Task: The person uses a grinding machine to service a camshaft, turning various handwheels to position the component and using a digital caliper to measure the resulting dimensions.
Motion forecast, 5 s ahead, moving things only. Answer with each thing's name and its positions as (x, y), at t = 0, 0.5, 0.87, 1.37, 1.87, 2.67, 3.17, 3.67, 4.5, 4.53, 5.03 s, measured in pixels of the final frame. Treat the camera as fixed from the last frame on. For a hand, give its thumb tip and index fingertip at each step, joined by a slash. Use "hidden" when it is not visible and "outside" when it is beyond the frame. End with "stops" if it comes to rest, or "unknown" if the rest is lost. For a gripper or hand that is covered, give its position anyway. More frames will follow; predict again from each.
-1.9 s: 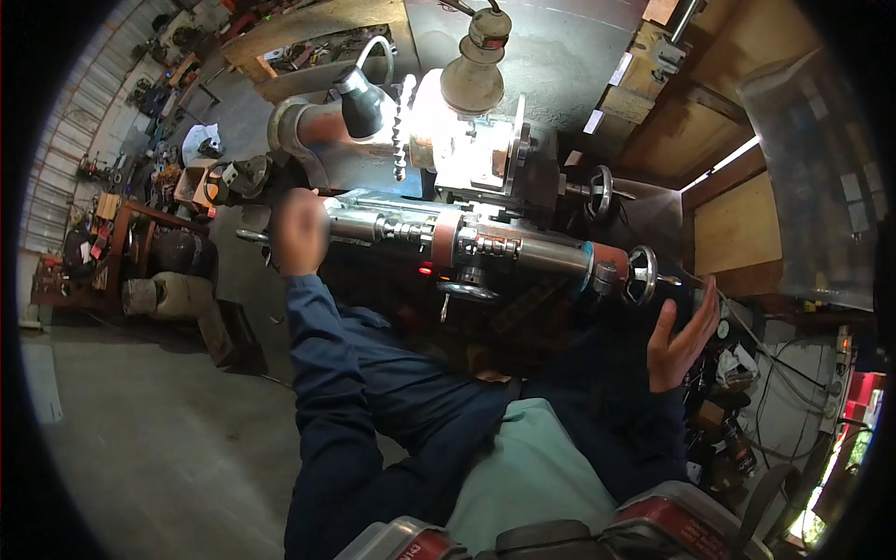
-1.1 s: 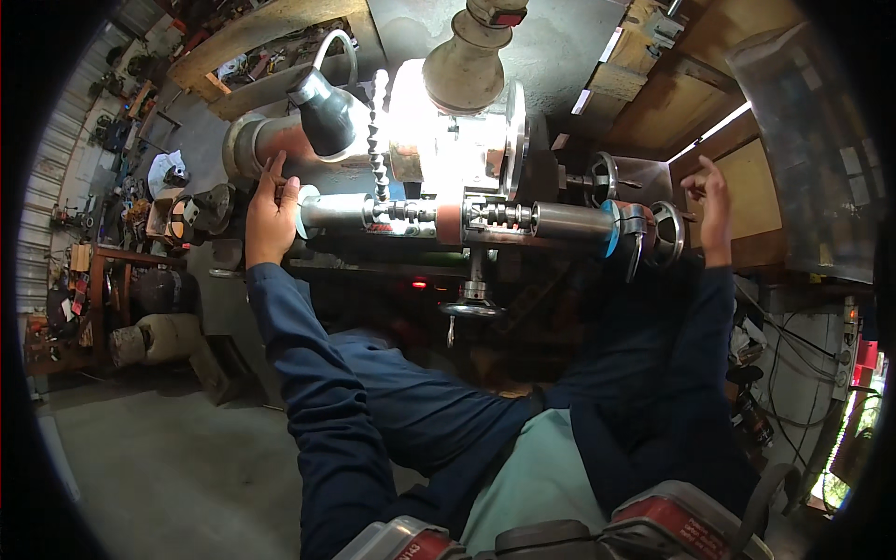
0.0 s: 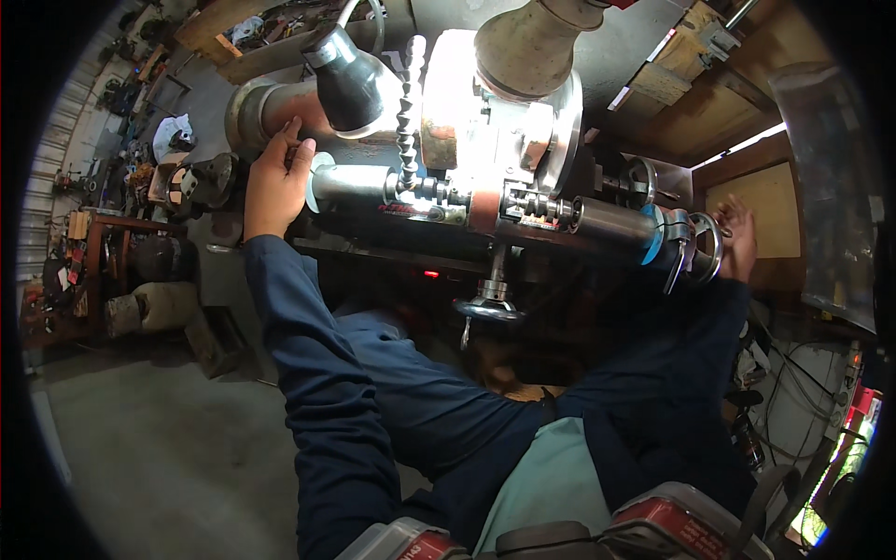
chrome spoked spindle handwheel: (704, 249) (705, 245) (705, 236) (703, 234) (704, 236) (710, 230) (706, 229) (715, 226) (693, 224) stops
segmented coolant hose: (409, 119) (409, 119) (409, 119) (409, 119) (409, 119) (409, 119) (409, 119) (409, 119) (428, 111) (433, 111) (439, 112)
left hand: (310, 142)/(301, 123) (315, 136)/(303, 118) (355, 228)/(346, 231) (520, 331)/(524, 327) (482, 316)/(487, 313) (528, 347)/(547, 335) (507, 325)/(467, 293) (402, 308)/(374, 288) (441, 159)/(428, 143) (445, 160)/(431, 144) (444, 144)/(427, 141)
right hand: (749, 209)/(729, 196) (728, 256)/(726, 231) (714, 237)/(720, 215) (712, 234)/(716, 213) (712, 240)/(717, 221) (719, 229)/(721, 210) (722, 209)/(718, 194) (725, 204)/(720, 192) (706, 200)/(702, 188) stops

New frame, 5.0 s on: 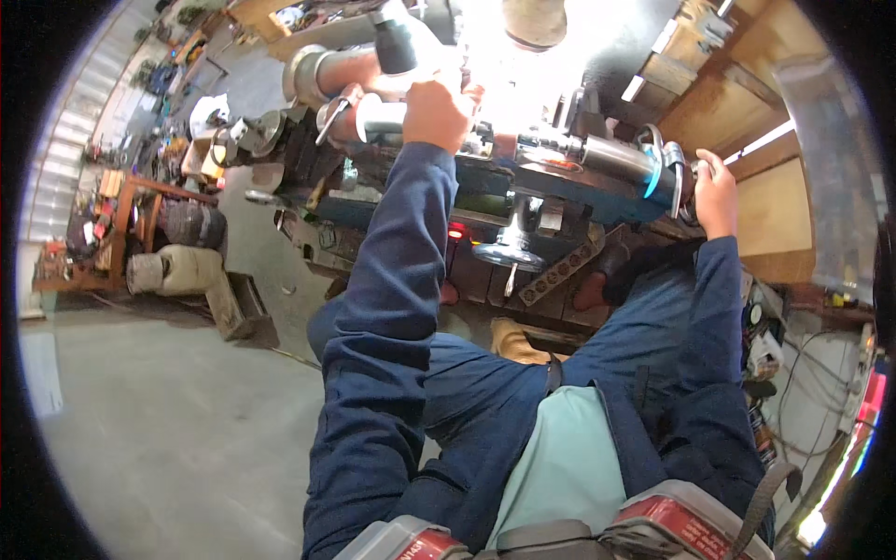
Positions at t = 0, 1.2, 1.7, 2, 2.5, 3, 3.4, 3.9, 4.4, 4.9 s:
chrome spoked spindle handwheel: (696, 192) (694, 183) (730, 185) (730, 194) (707, 184) (692, 189) (695, 190) (705, 190) stops
bent sheet-metal splash guard: hidden hidden hidden (336, 242) (274, 254) (454, 194) (478, 173) (478, 177) (451, 177) (451, 177)
left hand: (473, 97)/(458, 95) (246, 308)/(251, 309) (338, 273)/(333, 258) (340, 256)/(342, 254) (255, 280)/(248, 276) (425, 170)/(437, 156) (457, 170)/(463, 158) (457, 178)/(457, 168) (358, 150)/(347, 140) (257, 192)/(273, 178)
right hand: (705, 162)/(701, 153) (711, 159)/(706, 149) (745, 163)/(740, 151) (742, 166)/(738, 156) (724, 166)/(717, 157) (704, 162)/(701, 151) (702, 163)/(699, 152) (710, 235)/(706, 230) (536, 286)/(540, 287) (515, 297)/(521, 297)

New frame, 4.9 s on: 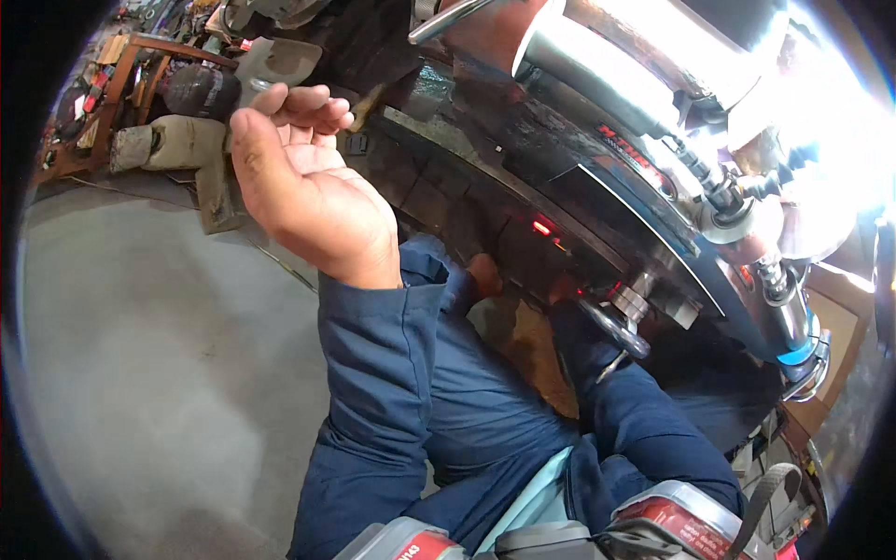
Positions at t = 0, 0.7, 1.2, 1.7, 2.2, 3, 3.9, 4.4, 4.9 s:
chrome handwheel with crank and dial collar: (613, 328) (613, 328) (613, 328) (613, 328) (613, 328) (625, 323) (540, 280) (668, 360) (668, 360)
chrome spoked spindle handwheel: (808, 375) (808, 375) (808, 375) (808, 375) (808, 375) (808, 365) (805, 352) stops
segmented coolant hose: (784, 171) (784, 171) (784, 171) (784, 171) (784, 171) (784, 171) (784, 171) (793, 73) (791, 82)
left hand: (236, 123)/(286, 84) (258, 96)/(294, 73) (295, 66)/(320, 54) (286, 49)/(343, 52) (313, 41)/(353, 37) (639, 335)/(631, 292) (538, 281)/(537, 256) (766, 116)/(720, 55) (748, 83)/(740, 41)
right hand: (550, 281)/(556, 283) (640, 286)/(642, 287) (601, 300)/(606, 302) (592, 306)/(595, 296) (592, 279)/(597, 275) (817, 396)/(835, 381) (816, 367)/(828, 348) stops

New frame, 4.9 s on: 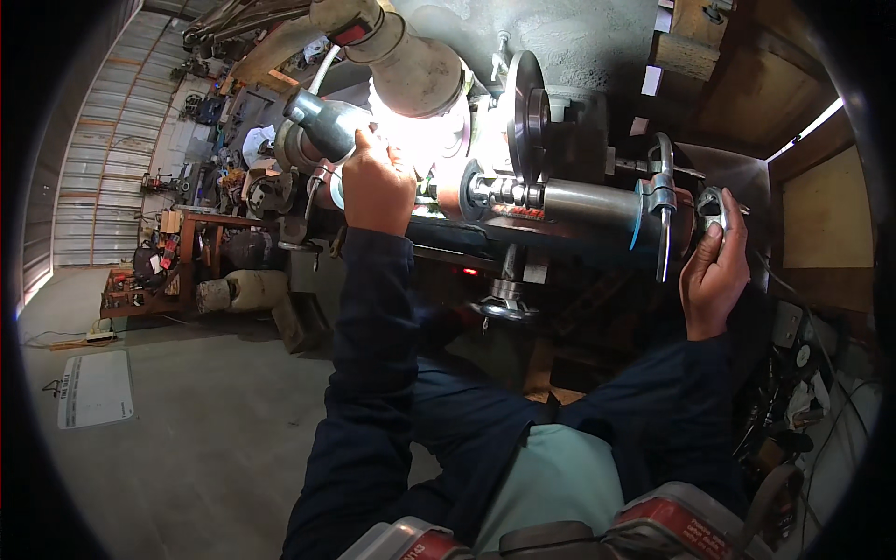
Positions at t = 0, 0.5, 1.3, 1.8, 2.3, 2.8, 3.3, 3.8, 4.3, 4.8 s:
left hand: (395, 138)/(375, 128) (499, 312)/(478, 279) (538, 339)/(545, 333) (491, 338)/(487, 324) (497, 325)/(495, 290) (498, 323)/(501, 289) (495, 321)/(497, 287) (516, 316)/(497, 273) (521, 319)/(504, 268) (523, 315)/(507, 264)
right hand: (720, 223)/(728, 191) (720, 231)/(736, 198) (725, 235)/(740, 207) (726, 238)/(741, 208) (730, 247)/(745, 221) (729, 247)/(745, 222) (728, 226)/(734, 195) (720, 184)/(718, 176) (712, 177)/(715, 191) (725, 235)/(744, 203)

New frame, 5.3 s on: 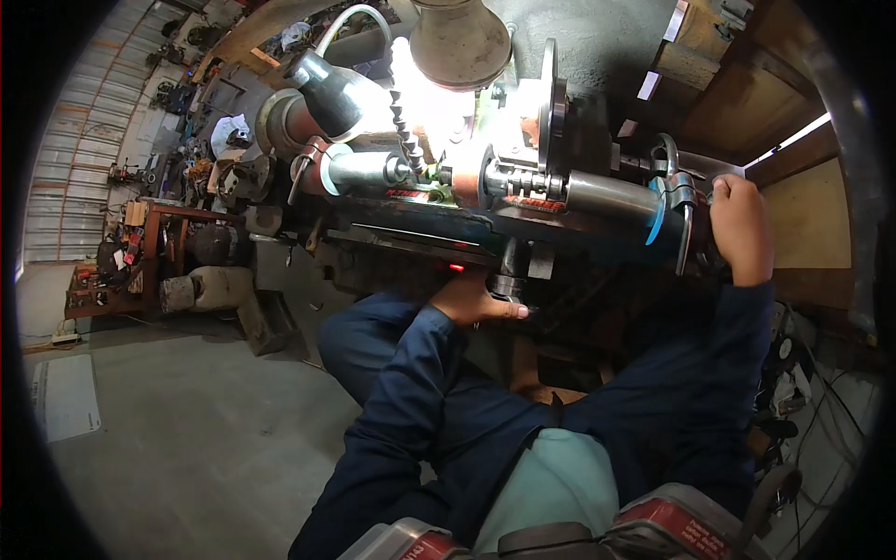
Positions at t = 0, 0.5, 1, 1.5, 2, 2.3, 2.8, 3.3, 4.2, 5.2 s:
left hand: (521, 313)/(500, 254) (522, 315)/(502, 261) (520, 324)/(504, 261) (513, 334)/(504, 257) (517, 328)/(505, 257) (520, 328)/(507, 262) (520, 321)/(504, 262) (523, 318)/(508, 272) (512, 317)/(503, 286) (513, 316)/(507, 278)
right hand: (724, 178)/(722, 177) (730, 200)/(730, 180) (734, 208)/(732, 186) (732, 238)/(742, 215) (738, 219)/(740, 195) (735, 205)/(730, 185) (719, 179)/(722, 187) (725, 176)/(729, 187) (736, 206)/(734, 182) (740, 196)/(737, 173)

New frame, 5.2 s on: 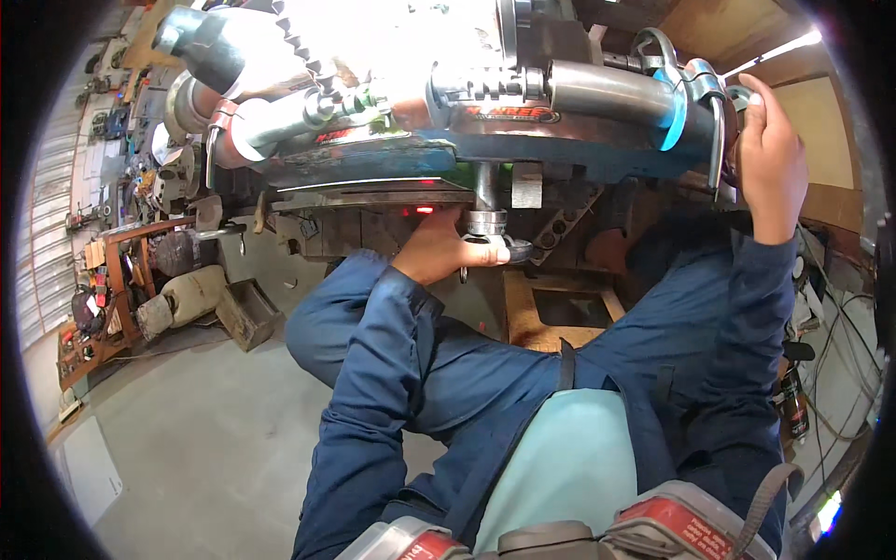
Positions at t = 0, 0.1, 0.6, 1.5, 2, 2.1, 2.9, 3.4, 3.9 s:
chrome spoked spindle handwheel: (741, 119) (739, 121) (743, 118) (749, 147) (760, 147) (760, 147) (752, 129) (753, 137) (747, 145)
camshaft in pivoting cradle: (413, 95) (413, 95) (413, 95) (435, 99) (466, 98) (460, 100) (427, 103) (425, 103) (433, 112)
left hand: (500, 259)/(485, 213) (495, 260)/(484, 216) (486, 252)/(489, 213) (239, 96)/(241, 98) (239, 94)/(232, 77) (236, 98)/(223, 73) (237, 99)/(227, 79) (234, 105)/(228, 89) (230, 104)/(233, 97)
right hand: (758, 98)/(749, 73) (753, 102)/(745, 79) (764, 119)/(758, 88) (736, 82)/(734, 90) (697, 83)/(724, 106) (703, 82)/(727, 107) (765, 128)/(763, 98) (754, 164)/(777, 142) (716, 166)/(722, 140)

